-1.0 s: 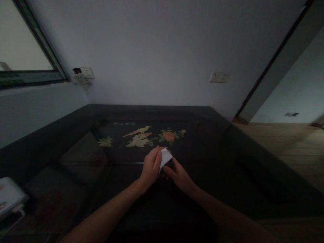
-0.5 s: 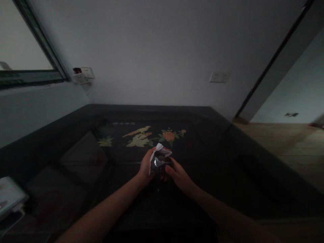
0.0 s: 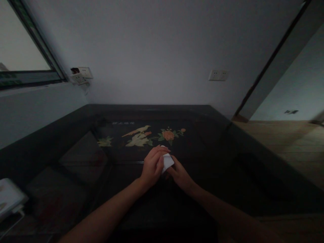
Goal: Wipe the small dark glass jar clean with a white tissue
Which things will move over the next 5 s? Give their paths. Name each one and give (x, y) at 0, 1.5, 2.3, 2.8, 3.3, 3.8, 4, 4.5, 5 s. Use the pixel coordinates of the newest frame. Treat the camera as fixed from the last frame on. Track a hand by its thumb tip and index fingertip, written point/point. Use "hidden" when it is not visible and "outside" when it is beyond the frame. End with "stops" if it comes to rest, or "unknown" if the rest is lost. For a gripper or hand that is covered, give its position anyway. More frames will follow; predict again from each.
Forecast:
white tissue: (168, 161) (157, 151) (156, 153) (157, 154) (165, 159) (156, 152) (158, 155) (158, 153) (164, 159)
left hand: (164, 156)/(171, 156) (154, 148)/(165, 151) (155, 149)/(165, 149) (157, 148)/(164, 147) (162, 155)/(168, 151) (158, 148)/(166, 150) (158, 149)/(165, 149) (157, 147)/(162, 148) (160, 153)/(168, 153)

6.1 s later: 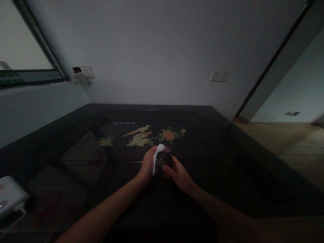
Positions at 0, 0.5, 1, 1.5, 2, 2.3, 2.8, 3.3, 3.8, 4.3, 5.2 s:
small dark glass jar: (164, 162) (163, 161) (163, 161) (167, 163) (166, 163) (165, 163) (162, 162) (164, 162) (167, 165) (162, 160) (161, 154)
white tissue: (157, 153) (166, 160) (157, 153) (162, 156) (160, 156) (167, 160) (156, 153) (158, 154) (164, 158) (155, 152) (152, 155)
left hand: (159, 147)/(166, 149) (162, 155)/(169, 152) (158, 148)/(168, 150) (160, 149)/(167, 147) (157, 151)/(165, 148) (164, 156)/(171, 154) (155, 148)/(164, 150) (157, 148)/(165, 150) (162, 153)/(169, 153) (156, 146)/(165, 148) (154, 147)/(159, 144)
right hand: (163, 166)/(163, 158) (164, 165)/(165, 156) (166, 163)/(164, 159) (165, 162)/(164, 161) (166, 162)/(162, 161) (164, 162)/(163, 161) (166, 163)/(161, 162) (165, 164)/(162, 162) (165, 164)/(163, 160) (164, 165)/(163, 157) (169, 157)/(169, 149)

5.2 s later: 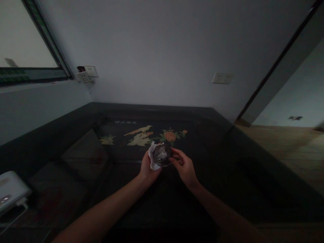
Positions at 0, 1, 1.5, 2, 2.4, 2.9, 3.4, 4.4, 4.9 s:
small dark glass jar: (163, 155) (168, 154) (171, 161) (167, 163) (167, 160) (168, 158) (174, 153) (168, 155) (166, 158)
white tissue: (153, 155) (158, 156) (164, 160) (159, 157) (159, 156) (160, 156) (169, 159) (159, 163) (156, 167)
left hand: (156, 147)/(160, 144) (157, 148)/(166, 144) (160, 155)/(168, 145) (159, 146)/(170, 145) (157, 146)/(166, 145) (159, 146)/(165, 142) (165, 154)/(167, 142) (160, 146)/(166, 145) (157, 144)/(165, 145)
right hand: (170, 158)/(170, 149) (164, 164)/(174, 143) (168, 170)/(165, 151) (171, 168)/(164, 155) (169, 167)/(165, 152) (168, 165)/(168, 150) (170, 161)/(170, 148) (168, 163)/(171, 147) (164, 168)/(169, 149)

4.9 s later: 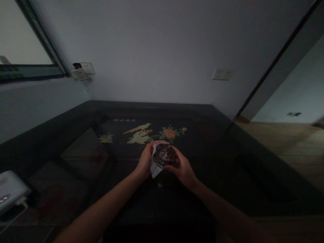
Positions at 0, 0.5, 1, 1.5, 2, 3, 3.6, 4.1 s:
white tissue: (155, 164) (162, 159) (157, 158) (153, 169) (163, 162) (157, 165) (164, 159) (158, 161)
left hand: (156, 142)/(165, 143) (159, 147)/(165, 141) (156, 145)/(165, 144) (161, 143)/(170, 147) (160, 152)/(162, 142) (159, 146)/(167, 143) (161, 151)/(163, 141) (156, 146)/(164, 143)

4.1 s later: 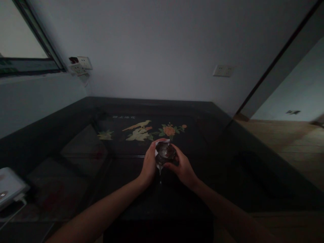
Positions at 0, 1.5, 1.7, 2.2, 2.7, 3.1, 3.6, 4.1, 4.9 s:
small dark glass jar: (167, 155) (165, 153) (169, 150) (168, 153) (171, 149) (169, 152) (170, 150) (166, 154) (166, 152)
white tissue: (158, 158) (157, 161) (162, 160) (159, 152) (163, 151) (161, 150) (162, 149) (159, 147) (161, 144)
left hand: (155, 143)/(164, 140) (158, 137)/(168, 140) (160, 143)/(165, 138) (158, 141)/(165, 138) (163, 150)/(162, 138) (160, 142)/(165, 138) (161, 147)/(163, 137) (162, 141)/(169, 140) (160, 138)/(169, 139)
right hand: (164, 163)/(168, 144) (164, 164)/(168, 144) (166, 159)/(170, 143) (165, 162)/(169, 144) (167, 157)/(170, 142) (165, 161)/(170, 144) (166, 158)/(170, 144) (163, 165)/(168, 144) (166, 161)/(168, 145)

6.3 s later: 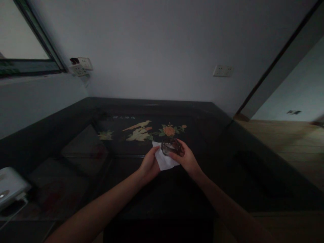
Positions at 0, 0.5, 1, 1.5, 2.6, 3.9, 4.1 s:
small dark glass jar: (172, 147) (171, 150) (174, 149) (182, 147) (183, 147) (179, 158) (175, 155)
white tissue: (165, 159) (164, 155) (162, 149) (172, 153) (172, 151) (173, 153) (169, 146)
left hand: (162, 147)/(169, 145) (163, 148)/(168, 145) (163, 145)/(167, 139) (171, 164)/(179, 146) (169, 159)/(178, 145) (172, 165)/(180, 149) (167, 156)/(175, 141)
right hand: (169, 153)/(175, 139) (167, 160)/(173, 140) (173, 150)/(174, 141) (186, 140)/(174, 142) (188, 139)/(177, 139) (178, 146)/(170, 145) (178, 147)/(168, 149)

